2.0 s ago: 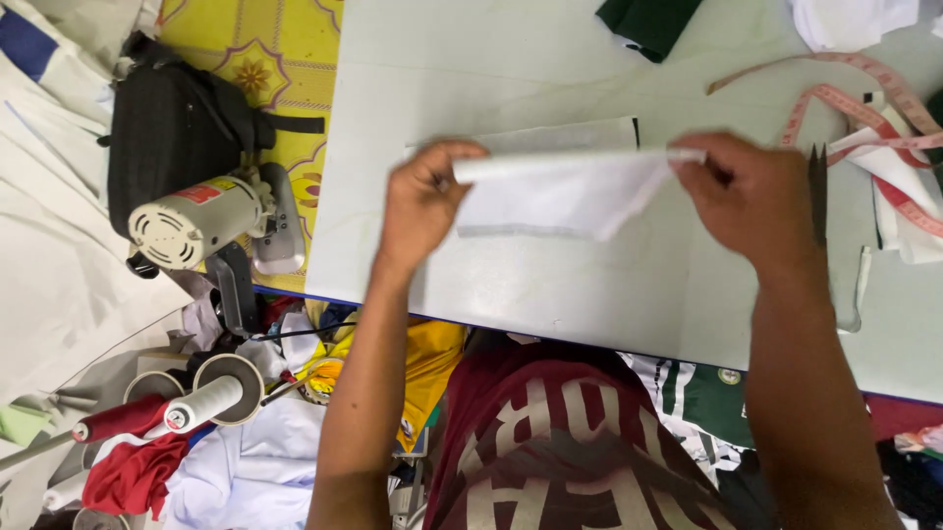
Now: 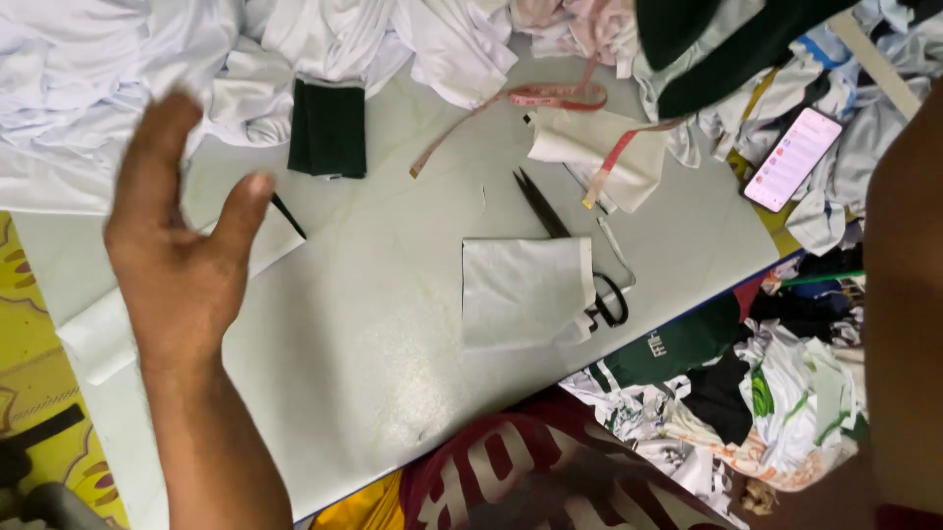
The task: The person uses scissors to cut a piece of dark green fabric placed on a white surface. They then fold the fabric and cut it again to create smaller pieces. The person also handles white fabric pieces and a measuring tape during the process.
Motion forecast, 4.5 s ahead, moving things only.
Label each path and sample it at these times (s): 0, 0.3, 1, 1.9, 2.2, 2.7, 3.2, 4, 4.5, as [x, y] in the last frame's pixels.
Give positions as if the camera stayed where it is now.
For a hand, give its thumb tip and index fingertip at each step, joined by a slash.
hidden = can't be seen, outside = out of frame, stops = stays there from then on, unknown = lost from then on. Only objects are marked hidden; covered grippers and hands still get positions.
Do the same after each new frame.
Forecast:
small white fabric piece: [526, 291] [526, 291] [592, 204] [607, 175] stops
large dark green fabric with white backing: hidden [429, 332] [369, 352] [356, 364] [359, 354] [322, 415] [336, 349] [387, 358] [391, 354]
left hand: [266, 180]/[187, 110] [282, 307]/[271, 310] [324, 444]/[281, 403] [226, 373]/[210, 377] [276, 423]/[262, 434] [60, 485]/[27, 504] [249, 480]/[238, 484] [258, 391]/[239, 391] [259, 384]/[253, 386]

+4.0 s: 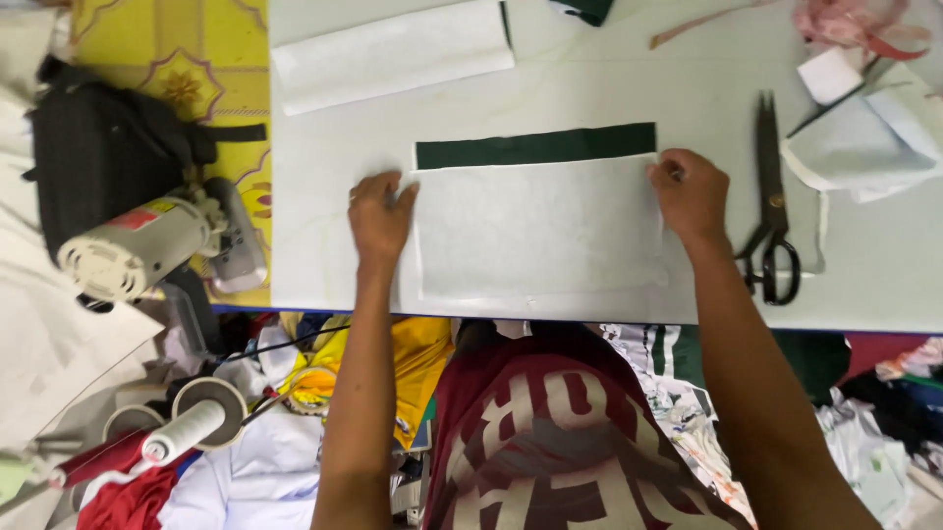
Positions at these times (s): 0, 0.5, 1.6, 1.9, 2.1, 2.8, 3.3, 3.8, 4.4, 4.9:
large dark green fabric with white backing: [536, 218] [539, 218] [535, 211] [538, 207] [543, 195] [536, 198] [537, 198] [537, 179] [533, 172] [508, 199]
black tailor scissors: [774, 203] [774, 203] [774, 203] [774, 203] [774, 203] [774, 203] [774, 203] [774, 203] [764, 206] [746, 232]
left hand: [415, 191]/[401, 182] [414, 186]/[409, 185] [413, 181]/[414, 184] [415, 198]/[413, 199] [403, 165]/[402, 167] [412, 146]/[404, 135] [405, 154]/[405, 139] [496, 186]/[480, 143] [534, 213]/[519, 165] [501, 221]/[492, 181]
right hand: [649, 177]/[660, 165] [648, 168]/[654, 163] [658, 161]/[655, 150] [663, 171]/[668, 166] [679, 149]/[688, 138] [652, 131]/[658, 119] [652, 132]/[655, 125] [663, 132]/[671, 113] [739, 266]/[750, 260] [742, 289]/[746, 271]

